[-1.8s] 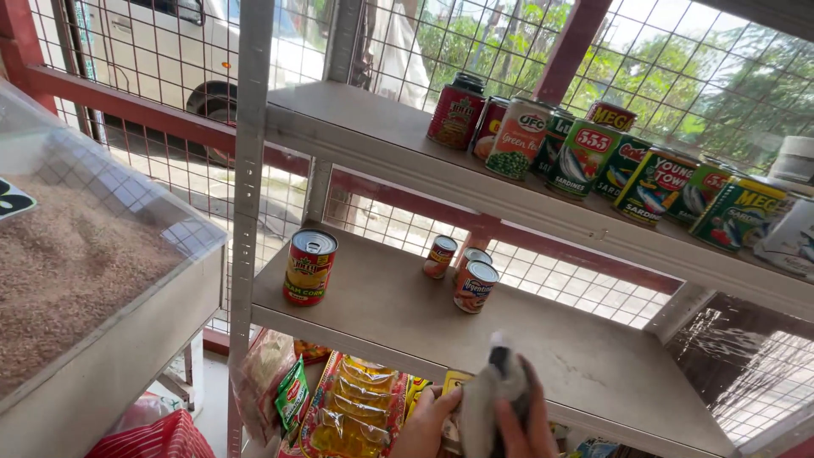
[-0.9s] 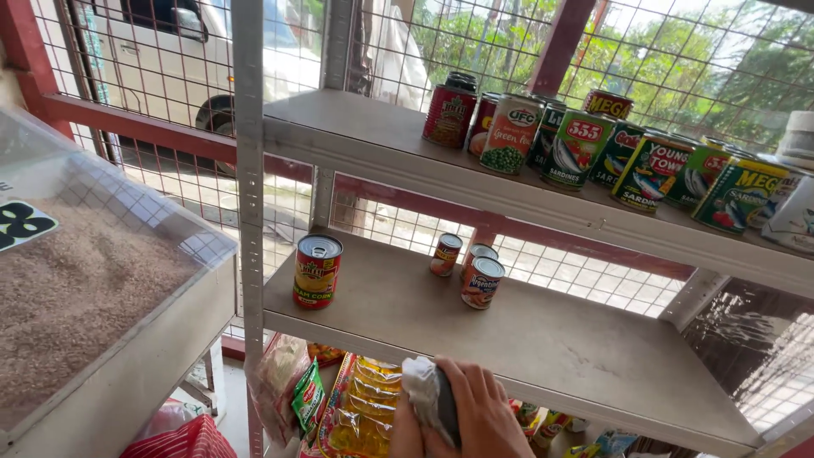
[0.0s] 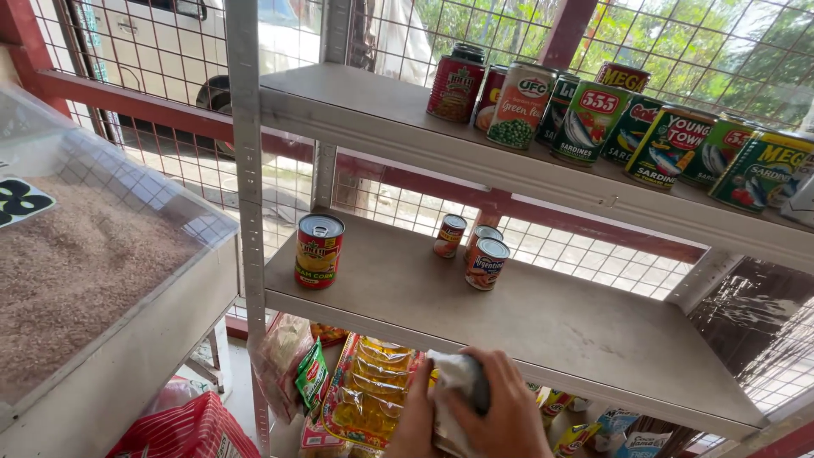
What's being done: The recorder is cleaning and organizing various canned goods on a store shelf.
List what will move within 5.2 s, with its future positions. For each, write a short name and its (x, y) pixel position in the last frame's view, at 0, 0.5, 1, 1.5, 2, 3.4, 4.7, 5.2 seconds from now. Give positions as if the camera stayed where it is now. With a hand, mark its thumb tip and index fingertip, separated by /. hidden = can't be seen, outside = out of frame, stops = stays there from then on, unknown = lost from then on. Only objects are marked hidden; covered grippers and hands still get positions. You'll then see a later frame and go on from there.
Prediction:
white and grey cleaning cloth: (458, 388) (496, 370) (514, 361) (467, 401) (465, 401) (454, 402) (507, 390) (517, 391)
Star beef loaf can: (439, 413) (470, 415) (473, 415) hidden hidden (455, 436) (481, 426) (481, 421)
left hand: (418, 360)/(462, 362) (440, 370)/(485, 380) (437, 368)/(485, 377) (434, 374)/(471, 370) (438, 379)/(464, 368) (445, 372)/(473, 371) (453, 373)/(491, 391) (460, 370)/(483, 375)
right hand: (446, 393)/(467, 351) (488, 362)/(502, 337) (519, 345)/(525, 325) (457, 416)/(461, 358) (455, 424)/(465, 358) (447, 418)/(471, 371) (493, 390)/(509, 357) (511, 384)/(528, 357)

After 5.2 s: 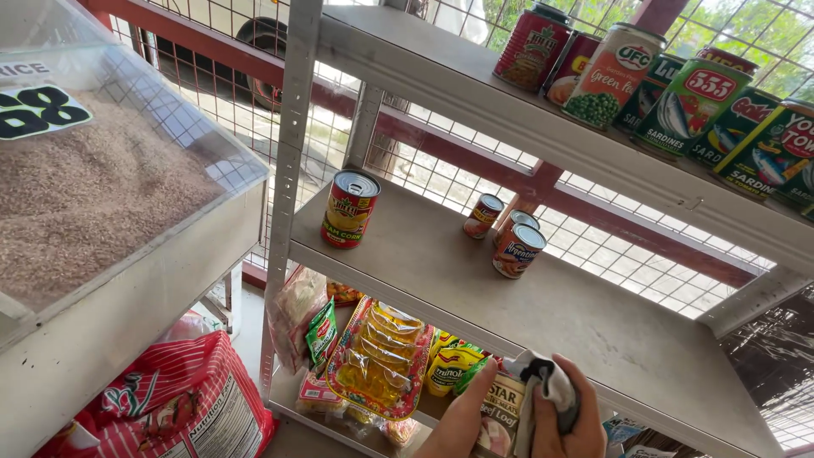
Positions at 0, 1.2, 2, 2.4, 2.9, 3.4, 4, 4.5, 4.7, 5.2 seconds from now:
white and grey cleaning cloth: (544, 392) (505, 413) (460, 402) (473, 403) (485, 428) (496, 424) (515, 418) (494, 417) (506, 422) (506, 421)
Star beef loaf can: (500, 415) (481, 402) hidden hidden hidden hidden (481, 415) (470, 410) (476, 431) (473, 422)
left hand: (485, 360)/(508, 369) (485, 400)/(488, 364) (468, 369)/(498, 376) (472, 396)/(475, 365) (465, 365)/(493, 383) (484, 374)/(508, 399) (484, 373)/(498, 388) (475, 359)/(494, 376) (485, 367)/(505, 385) (476, 365)/(491, 382)
right hand: (540, 384)/(560, 360) (478, 431)/(515, 372) (470, 411)/(474, 372) (475, 419)/(484, 383) (478, 439)/(493, 388) (486, 442)/(502, 376) (501, 415)/(522, 376) (461, 442)/(508, 373) (487, 428)/(511, 377) (499, 429)/(513, 379)

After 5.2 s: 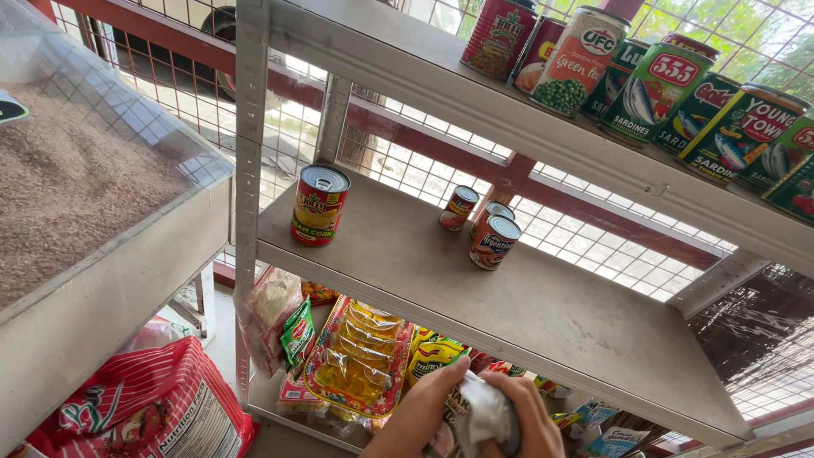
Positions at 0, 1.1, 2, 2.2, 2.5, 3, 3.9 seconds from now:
white and grey cleaning cloth: (486, 415) (521, 396) (478, 397) (468, 396) (456, 396) (455, 404) (462, 410)
Star beef loaf can: (453, 417) (473, 393) (451, 433) (454, 399) (459, 352) (469, 363) (457, 372)
left hand: (454, 360)/(471, 375) (463, 360)/(473, 360) (457, 356)/(484, 359) (452, 342)/(479, 352) (436, 344)/(475, 355) (440, 343)/(477, 355) (446, 342)/(467, 352)
right hand: (479, 423)/(492, 373) (478, 386)/(490, 346) (477, 409)/(500, 372) (469, 409)/(476, 365) (475, 410)/(479, 382) (476, 424)/(477, 398) (470, 424)/(474, 390)

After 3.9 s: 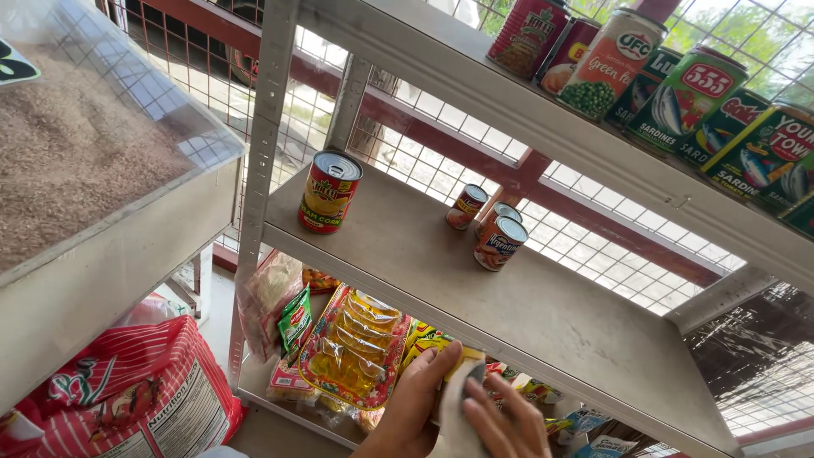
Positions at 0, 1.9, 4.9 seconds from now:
Star beef loaf can: (458, 375) (487, 9) (521, 56)
small dark red can with yellow logo: (466, 207) (466, 207) (414, 298)
left hand: (450, 344)/(469, 356) (518, 38)/outside (430, 308)/(402, 293)

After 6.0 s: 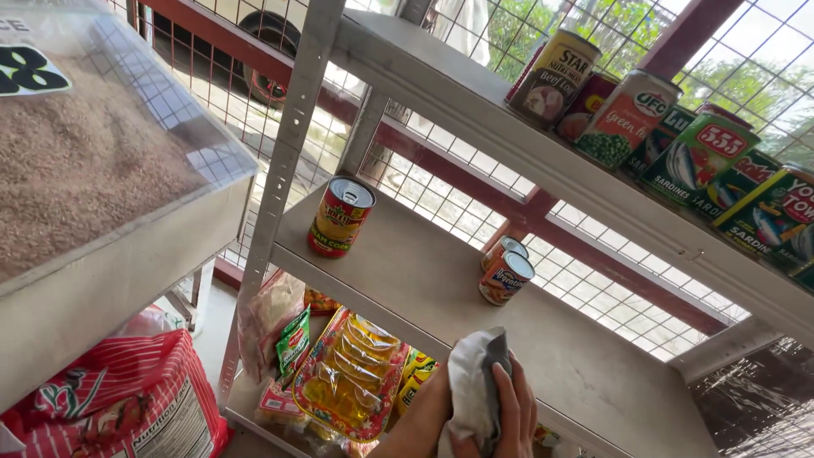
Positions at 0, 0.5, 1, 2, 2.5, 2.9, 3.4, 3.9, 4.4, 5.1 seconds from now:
white and grey cleaning cloth: (476, 388) (496, 401) (482, 405) (532, 410) (489, 424) (484, 419) (533, 415) (544, 442) (482, 432) (484, 430)
small dark red can with yellow logo: (448, 379) (466, 411) (470, 416) (481, 428) (481, 430) (481, 432) (480, 434) (495, 449) (450, 427) (454, 419)
left hand: (451, 349)/(479, 353) (457, 368)/(491, 383) (454, 382)/(485, 384) (476, 385)/(497, 386) (479, 393)/(484, 386) (463, 374)/(485, 370) (464, 385)/(487, 387) (483, 406)/(513, 419) (456, 368)/(495, 395) (461, 370)/(483, 381)
right hand: (459, 416)/(505, 373) (488, 405)/(512, 362) (486, 425)/(513, 372) (517, 408)/(541, 372) (494, 432)/(517, 379) (491, 434)/(513, 381) (513, 414)/(541, 380) (491, 431)/(511, 386) (487, 442)/(502, 401) (479, 435)/(478, 404)

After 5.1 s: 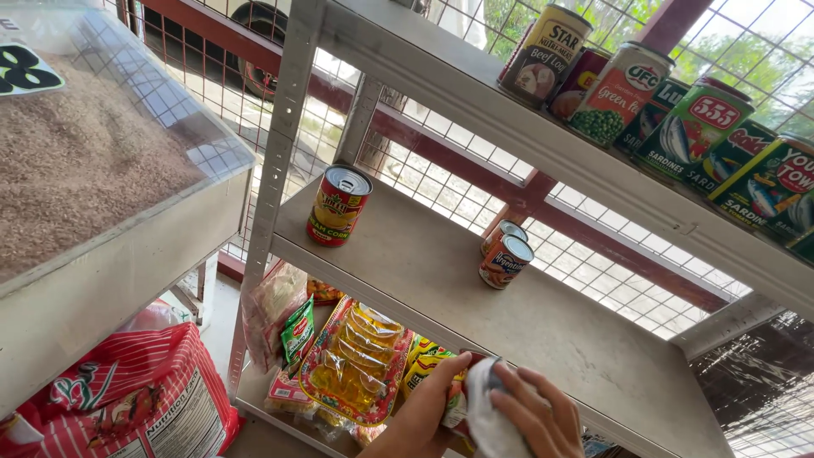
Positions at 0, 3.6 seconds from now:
small dark red can with yellow logo: (460, 401) (455, 1)
left hand: (466, 353)/(489, 363) (529, 220)/(513, 228)

